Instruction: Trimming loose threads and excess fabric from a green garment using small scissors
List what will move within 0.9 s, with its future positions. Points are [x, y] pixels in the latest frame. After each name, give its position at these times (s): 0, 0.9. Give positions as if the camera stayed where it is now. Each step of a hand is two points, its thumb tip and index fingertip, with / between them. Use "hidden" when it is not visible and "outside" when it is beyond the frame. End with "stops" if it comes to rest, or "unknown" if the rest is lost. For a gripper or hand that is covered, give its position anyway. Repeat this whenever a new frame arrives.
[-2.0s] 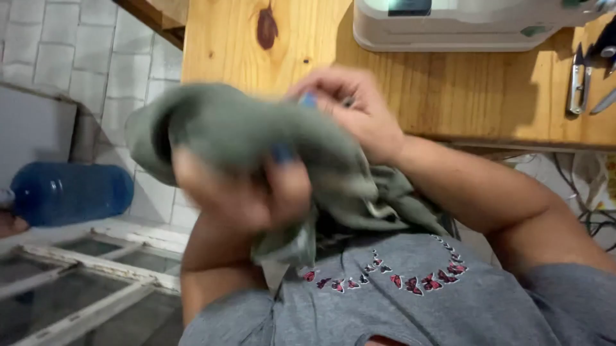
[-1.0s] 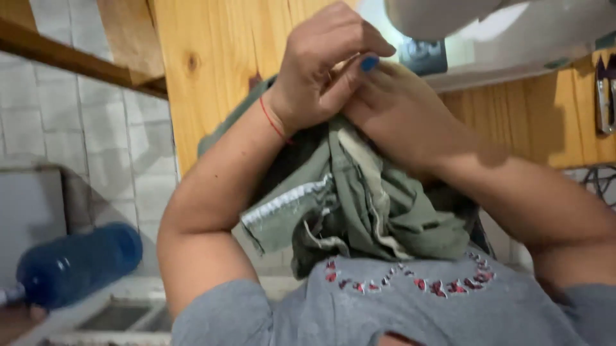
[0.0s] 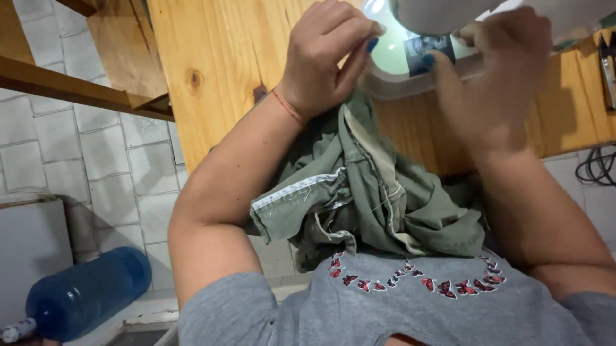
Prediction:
left hand: [369, 37]/[377, 36] [363, 69]/[396, 60]
right hand: [435, 54]/[460, 51] [362, 74]/[374, 93]

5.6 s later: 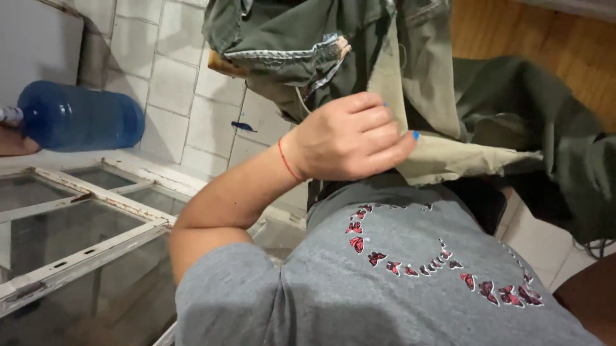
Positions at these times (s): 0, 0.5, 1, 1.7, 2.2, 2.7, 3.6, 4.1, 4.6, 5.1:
olive green garment: [404, 82] [417, 109] [455, 114] [463, 118] [384, 50] [413, 92] [396, 80] [385, 75] [376, 59] [367, 68]
left hand: [414, 138]/[407, 140] [434, 80]/[427, 79] [448, 102]/[454, 116] [515, 75]/[540, 72] outside [440, 43]/[396, 19] [328, 86]/[344, 83] [332, 77]/[343, 74] [366, 129]/[365, 123] [329, 189]/[359, 192]

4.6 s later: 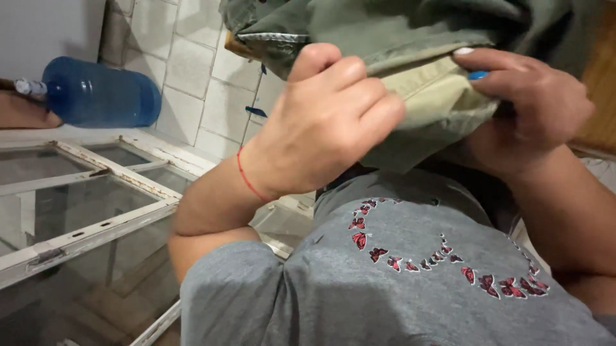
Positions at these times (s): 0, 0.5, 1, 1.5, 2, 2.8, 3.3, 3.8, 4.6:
olive green garment: [404, 48] [393, 58] [414, 54] [400, 57] [434, 83] [441, 51] [419, 53] [403, 60] [406, 54]
left hand: [388, 123]/[387, 117] [345, 185]/[376, 189] [371, 136]/[388, 122] outside/[288, 11] unknown
right hand: [468, 97]/[472, 86] [465, 93]/[491, 73] [479, 51]/[487, 35] [518, 38]/[514, 45] [507, 55]/[503, 48] [518, 48]/[523, 57] [506, 64]/[523, 73] [521, 62]/[522, 81] [469, 91]/[468, 102]

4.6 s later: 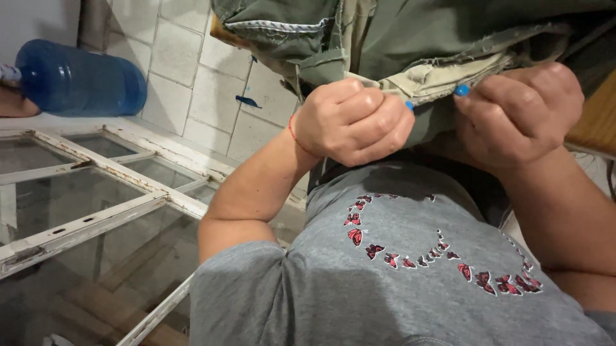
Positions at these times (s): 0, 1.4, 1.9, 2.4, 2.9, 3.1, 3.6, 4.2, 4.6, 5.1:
olive green garment: [404, 48] [432, 30] [418, 40] [413, 40] [407, 45] [409, 44] [417, 41] [400, 54] [410, 53] [411, 51]
left hand: [408, 114]/[408, 118] [464, 87]/[464, 86] [438, 111]/[461, 102] [446, 110]/[460, 100] [446, 108]/[465, 94] [443, 104]/[453, 96] [391, 91]/[397, 85] [405, 117]/[420, 103] [427, 132]/[435, 114] [432, 108]/[433, 93]
right hand: [468, 89]/[466, 100] [500, 78]/[499, 79] [518, 88]/[526, 92] [490, 104]/[496, 92] [516, 111]/[502, 94] [508, 113]/[491, 98] [517, 58]/[509, 68] [502, 63]/[505, 55] [441, 94]/[449, 88] [440, 99]/[452, 100]

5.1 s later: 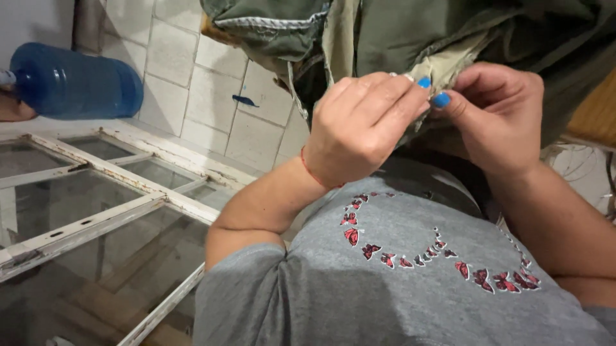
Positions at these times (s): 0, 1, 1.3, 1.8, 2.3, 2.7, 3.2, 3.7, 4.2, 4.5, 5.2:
olive green garment: [404, 48] [413, 45] [409, 39] [402, 45] [398, 47] [403, 48] [414, 52] [406, 49] [409, 48] [399, 67] [384, 62]
left hand: [425, 105]/[426, 90] [397, 77]/[409, 70] [408, 64]/[411, 72] [389, 60]/[405, 74] [385, 64]/[382, 86] [364, 87]/[392, 81] [401, 59]/[396, 61] [376, 43]/[376, 53] [374, 40]/[383, 43] [333, 77]/[354, 65] [294, 45]/[305, 30]
right hand: [434, 96]/[447, 97] [450, 48]/[452, 47] [446, 46]/[449, 55] [446, 45]/[446, 55] [446, 41]/[446, 53] [450, 40]/[448, 49] [480, 46]/[461, 31] [500, 25]/[492, 11] [471, 51]/[473, 27] [495, 35]/[492, 28] [502, 31]/[497, 16]

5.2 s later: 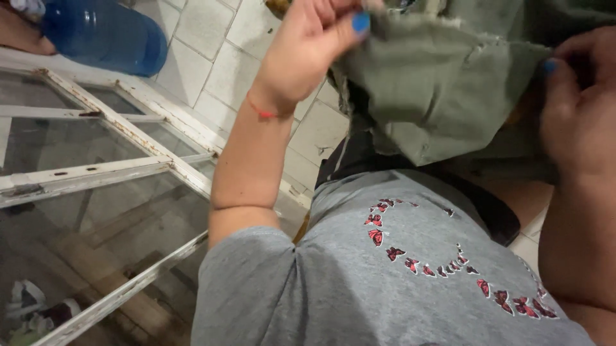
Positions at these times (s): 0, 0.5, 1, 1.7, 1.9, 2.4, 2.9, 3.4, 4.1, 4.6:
olive green garment: [443, 72] [475, 58] [500, 58] [489, 56] [491, 56] [490, 63] [498, 62] [500, 53] [495, 24] [470, 41]
left hand: [370, 34]/[385, 22] [460, 120]/[457, 134] [513, 148]/[515, 107] [516, 121]/[509, 114] [512, 115]/[501, 114] [523, 187]/[545, 116] [525, 121]/[522, 125] [520, 122]/[533, 114] [542, 138]/[545, 125] [586, 136]/[594, 143]
right hand: [557, 69]/[558, 53] [545, 96]/[538, 79] [541, 129]/[531, 140] [531, 134]/[523, 153] [537, 140]/[522, 153] [541, 132]/[542, 130] [552, 115]/[539, 115] [556, 110]/[533, 100] [571, 109]/[566, 86] [545, 168]/[563, 162]

